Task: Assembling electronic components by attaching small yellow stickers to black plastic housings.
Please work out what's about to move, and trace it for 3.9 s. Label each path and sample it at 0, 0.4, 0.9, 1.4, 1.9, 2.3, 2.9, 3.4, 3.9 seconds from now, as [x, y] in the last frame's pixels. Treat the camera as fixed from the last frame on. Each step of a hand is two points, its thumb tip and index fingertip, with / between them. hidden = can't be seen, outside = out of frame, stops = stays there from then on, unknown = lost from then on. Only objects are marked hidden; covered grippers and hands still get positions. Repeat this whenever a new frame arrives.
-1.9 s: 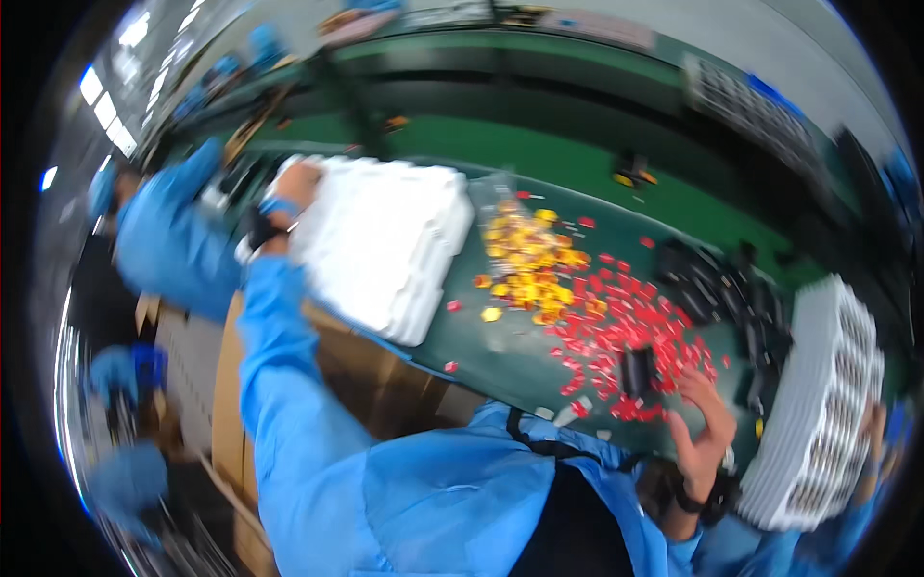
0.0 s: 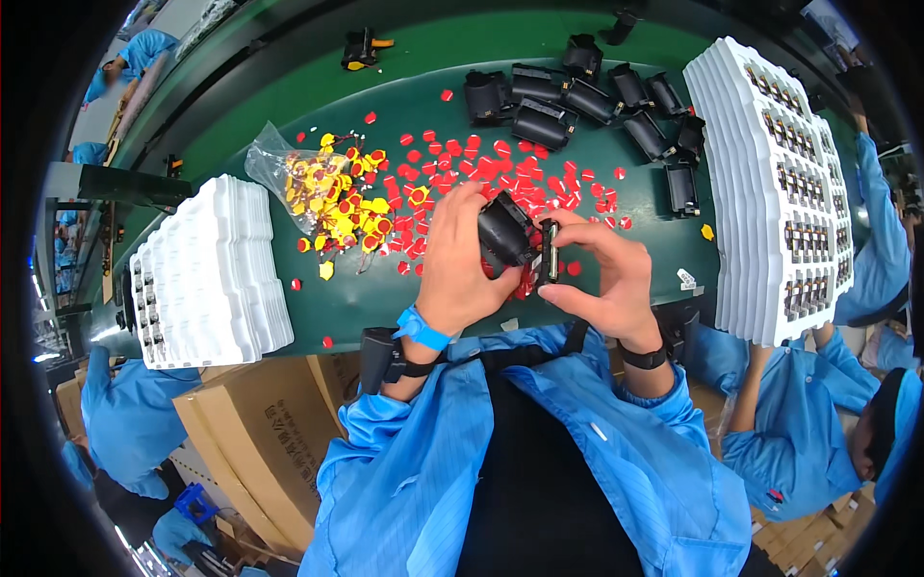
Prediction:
black plastic housing: [505, 234] [521, 273] [511, 276] [515, 272] [519, 277] [513, 285] [515, 292] [513, 297] [509, 300]
electronic module with ribbon cable: [549, 252] [583, 277] [550, 269] [546, 271] [552, 265] [550, 279] [554, 282] [557, 298] [531, 277]
left hand: [509, 262]/[484, 199] [502, 312]/[508, 216] [501, 323]/[503, 219] [518, 318]/[502, 220] [526, 279]/[520, 230] [523, 281]/[518, 250] [528, 294]/[520, 260] [518, 300]/[514, 261] [503, 279]/[511, 257]
right hand: [545, 295]/[557, 240] [585, 345]/[599, 262] [555, 330]/[550, 260] [538, 339]/[526, 252] [554, 274]/[556, 266] [549, 292]/[556, 274] [551, 294]/[558, 279] [554, 311]/[557, 290] [532, 294]/[539, 297]

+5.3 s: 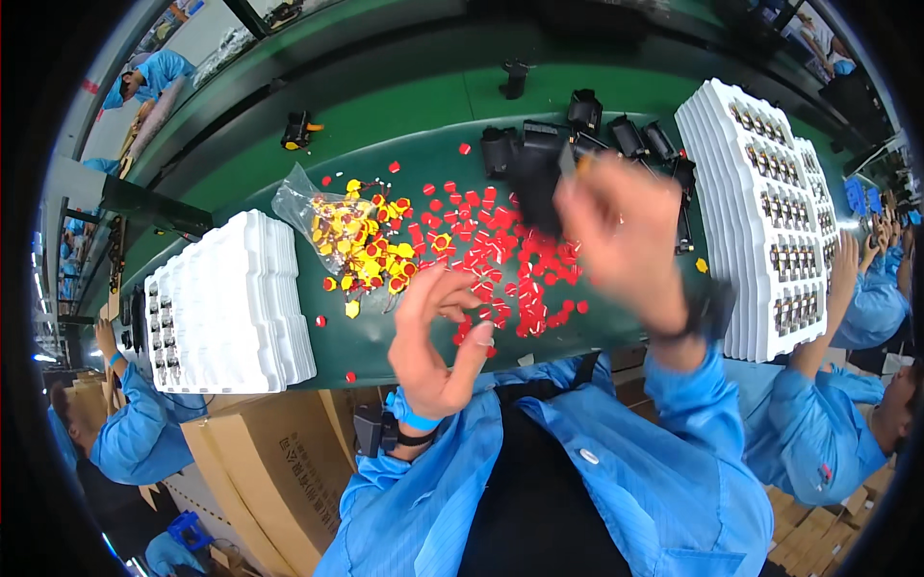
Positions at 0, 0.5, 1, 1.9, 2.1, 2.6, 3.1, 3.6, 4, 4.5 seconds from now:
black plastic housing: [540, 188] [598, 71] [549, 73] stops
black plastic housing: [514, 78] [514, 78] [514, 78] [514, 78] [514, 78] [514, 78] [514, 78] [519, 150] [534, 231] [546, 225]
yellow sticker disc with wire: [352, 307] [352, 307] [354, 314] [533, 315] [546, 327] [650, 268] [622, 286] [613, 258] [536, 256] [546, 254]
left hand: [484, 322]/[446, 268] [369, 349]/[368, 344] [361, 318]/[358, 311] [521, 335]/[526, 329] [532, 346]/[538, 342] [514, 274]/[501, 272] [424, 64]/[400, 82] [524, 173]/[510, 168] [526, 276]/[531, 247] [539, 279]/[538, 255]
right hand: [570, 195]/[582, 199] [608, 41]/[625, 47] [577, 292]/[575, 282] [545, 305]/[537, 328] [556, 318]/[550, 343] [663, 267]/[649, 287] [630, 286]/[623, 295] [620, 260]/[611, 269] [547, 262]/[553, 261] [555, 264]/[562, 254]

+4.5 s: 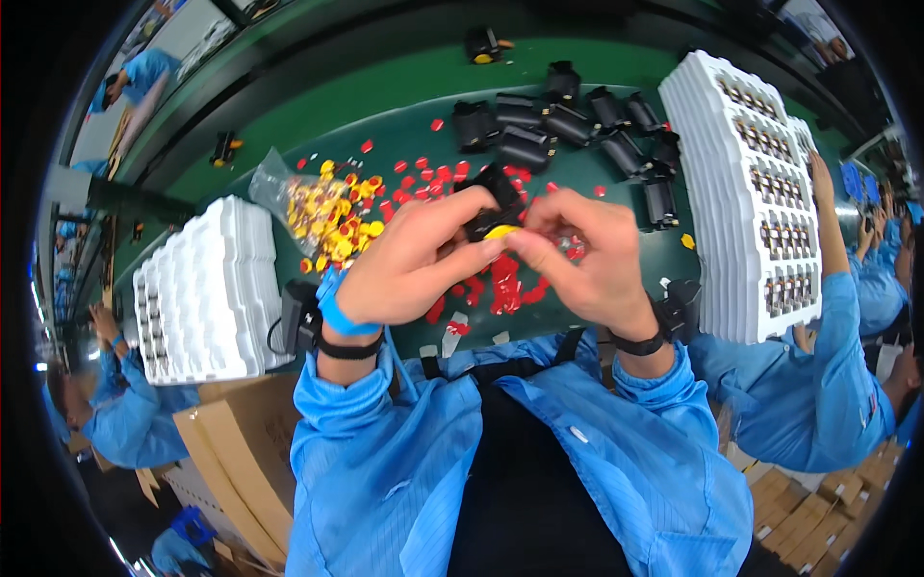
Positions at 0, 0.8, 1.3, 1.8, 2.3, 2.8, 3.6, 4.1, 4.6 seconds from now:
black plastic housing: [492, 202] [499, 276] [454, 247] [463, 253] [467, 243] [467, 243] [467, 243] [467, 243] [464, 228]
electronic module with ribbon cable: hidden hidden hidden hidden hidden [162, 300] [474, 342] [526, 283] [545, 267]
yellow sticker disc with wire: [500, 232] [475, 250] [465, 258] [460, 246] [471, 244] [471, 244] [471, 244] [471, 244] [464, 229]
left hand: [495, 259]/[496, 234] [472, 279]/[477, 272] [449, 249]/[446, 239] [430, 238]/[426, 233] [218, 342]/[218, 362] [162, 312]/[164, 291] [465, 353]/[479, 340] [451, 269]/[432, 204] [456, 235]/[441, 187]
right hand: [514, 243]/[522, 233] [482, 292]/[492, 240] [513, 254]/[518, 222] [537, 244]/[535, 237] [592, 235]/[585, 237] [594, 234]/[586, 232] [484, 385]/[456, 303] [530, 298]/[529, 263] [539, 280]/[542, 259]

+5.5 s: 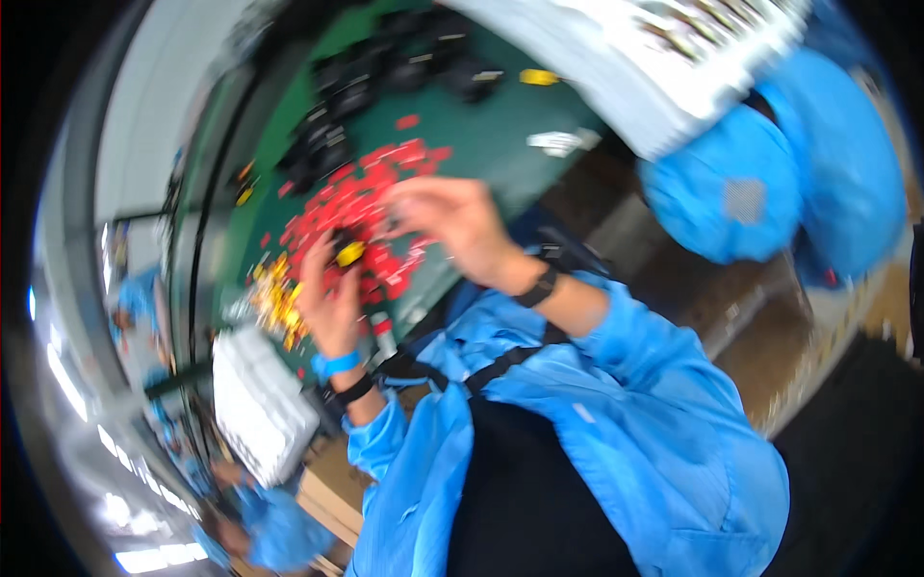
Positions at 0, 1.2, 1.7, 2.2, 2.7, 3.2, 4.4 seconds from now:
black plastic housing: [344, 251] [315, 306] [311, 302] [334, 294] [339, 276] [342, 284] [247, 189]
electronic module with ribbon cable: [393, 219] [337, 277] [339, 273] [345, 277] [367, 241] [359, 256] [262, 150]
left hand: [356, 268]/[336, 240] [345, 333]/[286, 271] [331, 330]/[272, 275] [354, 320]/[299, 280] [364, 310]/[295, 254] [354, 275]/[336, 254] [313, 355]/[287, 347]
right hand: [403, 204]/[386, 203] [369, 327]/[323, 271] [368, 313]/[332, 266] [382, 322]/[333, 270] [365, 253]/[382, 253] [362, 269]/[370, 268] [276, 159]/[285, 154]

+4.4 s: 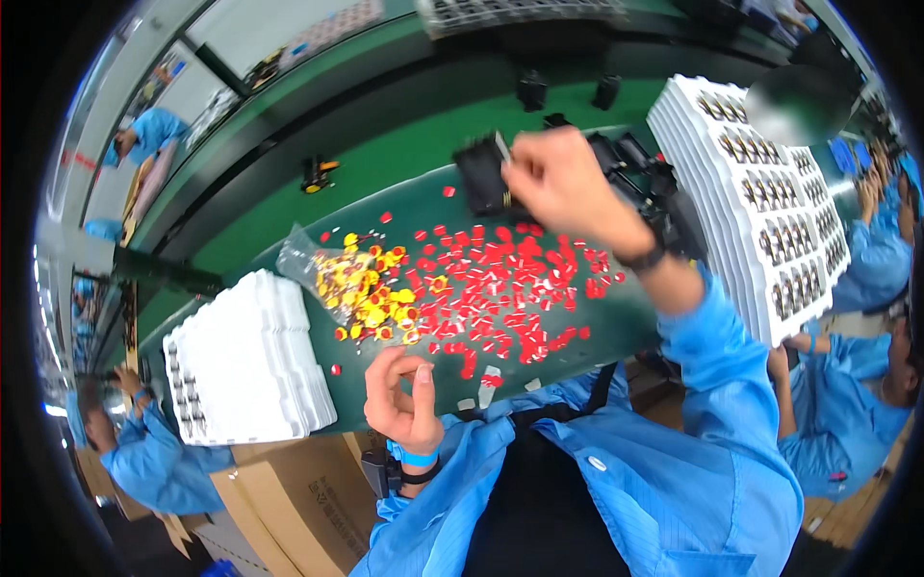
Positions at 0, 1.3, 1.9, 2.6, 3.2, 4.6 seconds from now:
black plastic housing: [484, 176] [429, 138] stops
yellow sticker disc with wire: hidden [392, 307] [447, 301] [367, 328] [531, 339] [645, 298]
left hand: [422, 370]/[392, 345] [401, 317]/[394, 309] [449, 310]/[443, 301] [361, 329]/[362, 328] [526, 347]/[524, 350] [551, 230]/[528, 237]
right hand: [514, 173]/[519, 174] [546, 328]/[545, 324] [495, 319]/[491, 294] [414, 321]/[405, 310] [543, 324]/[535, 357] [655, 290]/[645, 312]

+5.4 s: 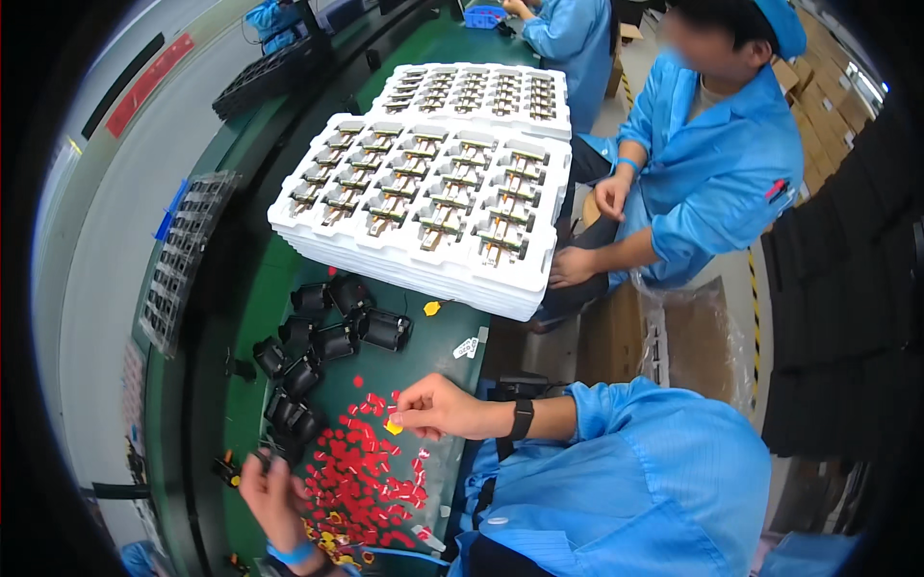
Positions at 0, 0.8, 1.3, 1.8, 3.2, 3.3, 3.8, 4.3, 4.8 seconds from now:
black plastic housing: [269, 459] [373, 481] [370, 475] [372, 471] [373, 489] [371, 490] [368, 496] [383, 512] [276, 497]
yellow sticker disc with wire: [393, 426] [396, 486] [401, 472] [398, 473] [397, 487] [395, 490] [399, 494] [414, 507] [299, 487]
left hand: [277, 460]/[274, 453] [393, 492]/[357, 476] [392, 483]/[369, 471] [395, 487]/[377, 473] [401, 496]/[389, 489] [401, 500]/[389, 491] [390, 508]/[389, 505] [400, 525]/[393, 521] [296, 498]/[290, 494]
right hand: [393, 419]/[402, 431] [404, 477]/[409, 490] [407, 462]/[416, 475] [403, 465]/[409, 475] [390, 487]/[395, 483] [389, 489]/[393, 486] [387, 494]/[364, 481] [404, 517]/[361, 481] [391, 430]/[371, 415]

